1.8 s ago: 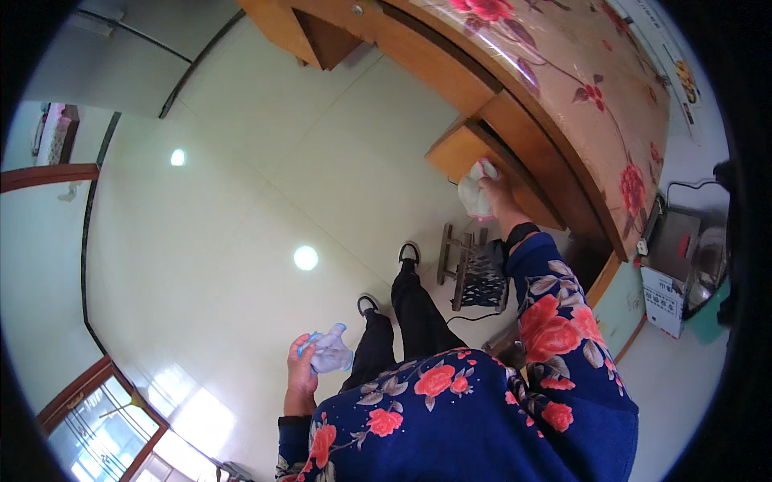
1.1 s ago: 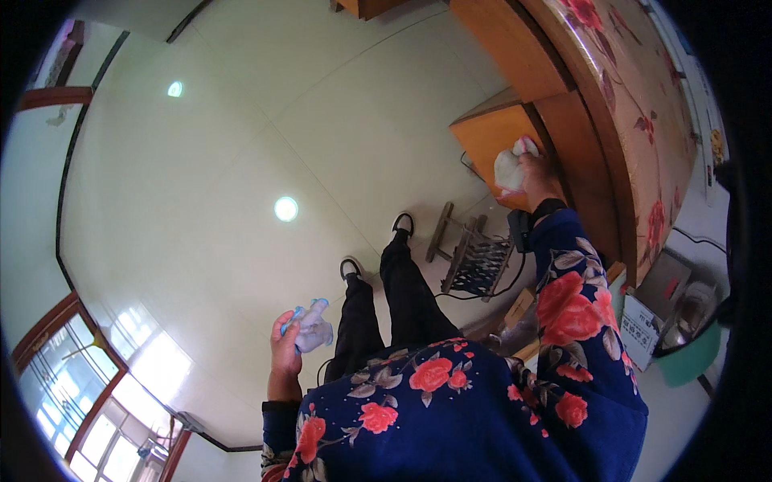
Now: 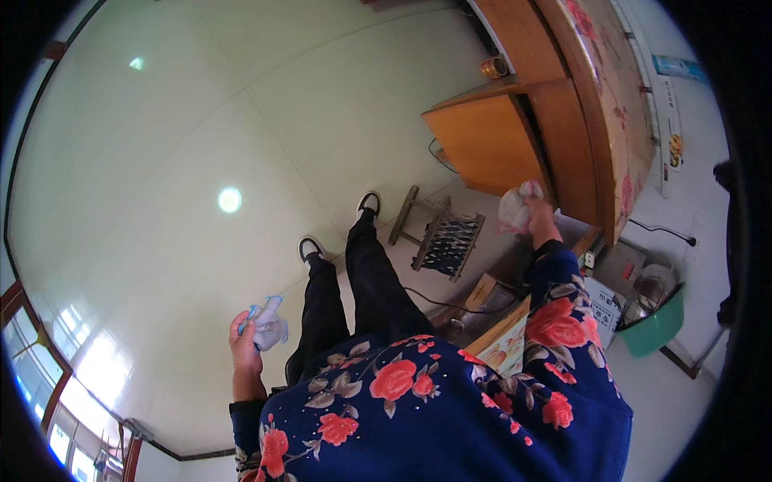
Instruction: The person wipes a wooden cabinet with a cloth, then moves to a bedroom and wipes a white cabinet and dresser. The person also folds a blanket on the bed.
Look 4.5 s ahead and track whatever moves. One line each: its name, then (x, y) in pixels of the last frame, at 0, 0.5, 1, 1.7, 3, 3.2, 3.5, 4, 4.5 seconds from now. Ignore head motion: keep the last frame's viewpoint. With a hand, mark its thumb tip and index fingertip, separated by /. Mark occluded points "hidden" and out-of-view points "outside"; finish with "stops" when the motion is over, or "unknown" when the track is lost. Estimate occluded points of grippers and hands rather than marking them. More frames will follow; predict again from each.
white cloth with pink trim: (517, 207) (499, 202) (537, 124) (488, 85) outside outside outside outside outside
white cloth with blue trim: (267, 324) (264, 301) (249, 279) (196, 247) (207, 121) (214, 112) (208, 145) (184, 141) (169, 118)
left hand: (251, 321)/(246, 311) (251, 295)/(245, 284) (228, 273)/(219, 262) (175, 237)/(171, 230) (182, 113)/(182, 114) (185, 107)/(185, 107) (180, 141)/(182, 138) (159, 136)/(161, 134) (150, 106)/(153, 109)
right hand: (522, 195)/(529, 193) (508, 197)/(515, 187) (548, 117)/(552, 95) (502, 81)/(510, 85) outside outside outside outside outside

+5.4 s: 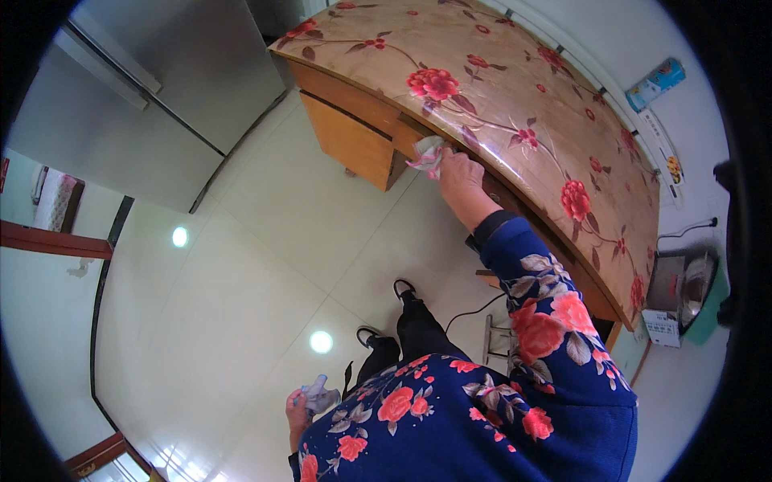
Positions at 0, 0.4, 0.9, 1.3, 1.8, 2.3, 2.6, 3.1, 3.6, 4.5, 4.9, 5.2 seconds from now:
white cloth with pink trim: (429, 155) (499, 210) (555, 265) (436, 286) (304, 404) (267, 448) (258, 451) (205, 438) (175, 424) (112, 379) (94, 353) (78, 326)
white cloth with blue trim: (318, 396) (310, 383) (272, 371) (285, 395) (340, 416) (292, 457) (275, 462) (194, 426) (185, 433) hidden hidden hidden
left hand: (301, 393)/(299, 388) (290, 380)/(289, 375) (248, 388)/(252, 369) (258, 400)/(260, 381) (316, 397)/(305, 380) (270, 452)/(261, 437) (253, 458)/(241, 445) (213, 438)/(202, 440) (159, 426)/(162, 410) (100, 383)/(100, 376) (99, 372)/(98, 369) (81, 345)/(83, 342)
right hand: (447, 167)/(450, 151) (510, 223)/(519, 210) (559, 272)/(570, 261) (454, 279)/(447, 279) (330, 392)/(316, 393) (281, 448)/(269, 436) (273, 447)/(267, 442) (212, 436)/(202, 433) (168, 423)/(176, 424) (120, 366)/(115, 365) (89, 342)/(91, 342) (69, 315)/(72, 312)

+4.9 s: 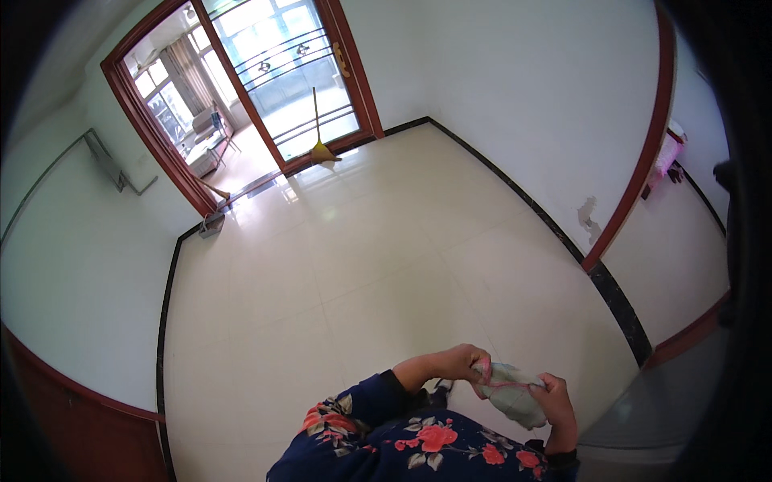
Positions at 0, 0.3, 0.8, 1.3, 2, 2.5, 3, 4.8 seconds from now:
white cloth with pink trim: (513, 393) (558, 321) (576, 323) (617, 281) (681, 242) (705, 262) (718, 239) hidden
left hand: (482, 383)/(486, 376) (527, 290)/(530, 292) (568, 318)/(592, 283) (623, 263)/(626, 277) (682, 223)/(685, 240) (699, 248)/(697, 256) (718, 226)/(717, 241) unknown
right hand: (530, 388)/(528, 385) (581, 312)/(579, 318) (581, 302)/(575, 302) (635, 290)/(644, 281) (692, 255)/(688, 254) (720, 262)/(716, 263) (726, 238)/(722, 242) unknown

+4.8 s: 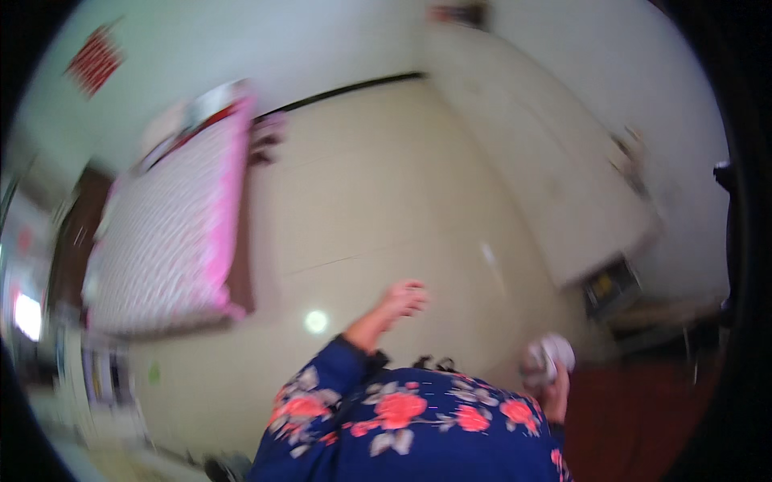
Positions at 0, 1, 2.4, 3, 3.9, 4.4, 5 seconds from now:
white cloth with pink trim: (546, 361) (628, 298) (626, 207) (587, 204) (572, 176) (619, 200) (568, 185)
white cloth with blue trim: hidden hidden (638, 214) (604, 214) (588, 182) (633, 205) (589, 193)
left hand: (422, 296)/(423, 287) (497, 165)/(495, 163) (522, 136)/(504, 130) (526, 136)/(508, 132) (530, 137)/(511, 131) (530, 142)/(511, 134) (534, 142)/(514, 135)
right hand: (550, 360)/(541, 353) (630, 289)/(630, 294) (628, 213)/(634, 212) (592, 212)/(595, 209) (576, 185)/(580, 181) (622, 206)/(628, 205) (572, 193)/(580, 187)

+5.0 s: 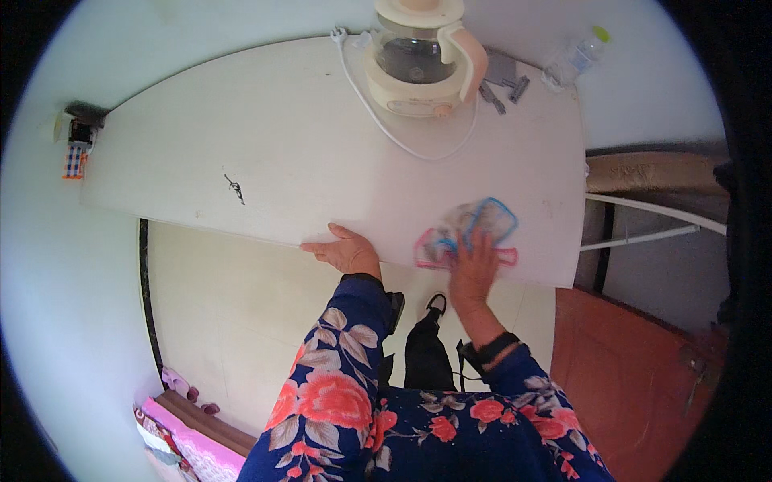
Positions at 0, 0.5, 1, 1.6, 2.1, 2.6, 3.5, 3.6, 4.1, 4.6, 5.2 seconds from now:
white cloth with pink trim: (438, 248) (492, 251) (287, 236) (440, 208) (359, 182) (294, 119) (222, 161) (237, 164) (314, 234) (219, 231) (242, 204)
white cloth with blue trim: (478, 225) (522, 237) (319, 198) (477, 212) (393, 161) (327, 92) (232, 121) (250, 122) (346, 209) (239, 193) (267, 175)
left hand: (331, 224)/(299, 248) (253, 234)/(232, 246) (206, 204)/(200, 226) (215, 207)/(201, 232) (216, 208)/(200, 232) (218, 213)/(201, 235) (221, 217)/(202, 240) (221, 215)/(205, 240) (227, 213)/(213, 229) (162, 203)/(163, 221) (170, 208)/(164, 223)
right hand: (453, 257)/(459, 232) (503, 261)/(514, 245) (296, 243)/(298, 214) (443, 221)/(460, 215) (373, 191)/(385, 167) (306, 127)/(317, 95) (236, 153)/(228, 136) (254, 156)/(246, 137) (326, 248)/(330, 219) (240, 230)/(234, 211) (255, 203)/(258, 186)

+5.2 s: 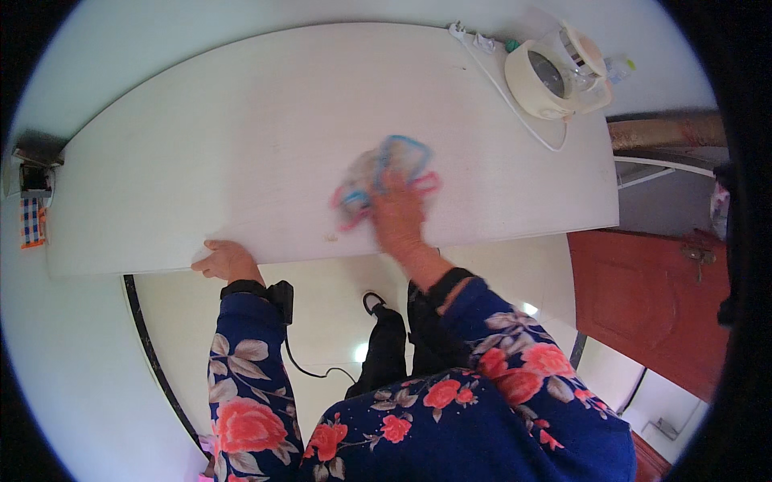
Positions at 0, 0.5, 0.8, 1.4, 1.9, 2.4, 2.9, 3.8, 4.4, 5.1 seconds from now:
white cloth with pink trim: (351, 208) (424, 201) (339, 182) (398, 183) (413, 174) (415, 85) (312, 72) (254, 71) (233, 111) (352, 249)
white cloth with blue trim: (387, 167) (460, 175) (378, 148) (441, 159) (451, 147) (452, 72) (348, 41) (286, 43) (250, 66) (377, 203)
left hand: (208, 242)/(197, 267) (211, 239)/(195, 268) (210, 240)/(195, 269) (213, 244)/(197, 271) (210, 244)/(196, 272) (213, 247)/(196, 270) (220, 250)/(204, 274) (225, 253)/(208, 278) (224, 248)/(205, 275) (235, 236)/(213, 263)
right hand: (373, 204)/(373, 182) (447, 206)/(458, 182) (362, 187)/(363, 159) (426, 191)/(429, 162) (443, 185)/(446, 151) (436, 93)/(442, 71) (331, 69)/(337, 47) (274, 66)/(283, 47) (249, 97)/(241, 78) (382, 249)/(368, 213)

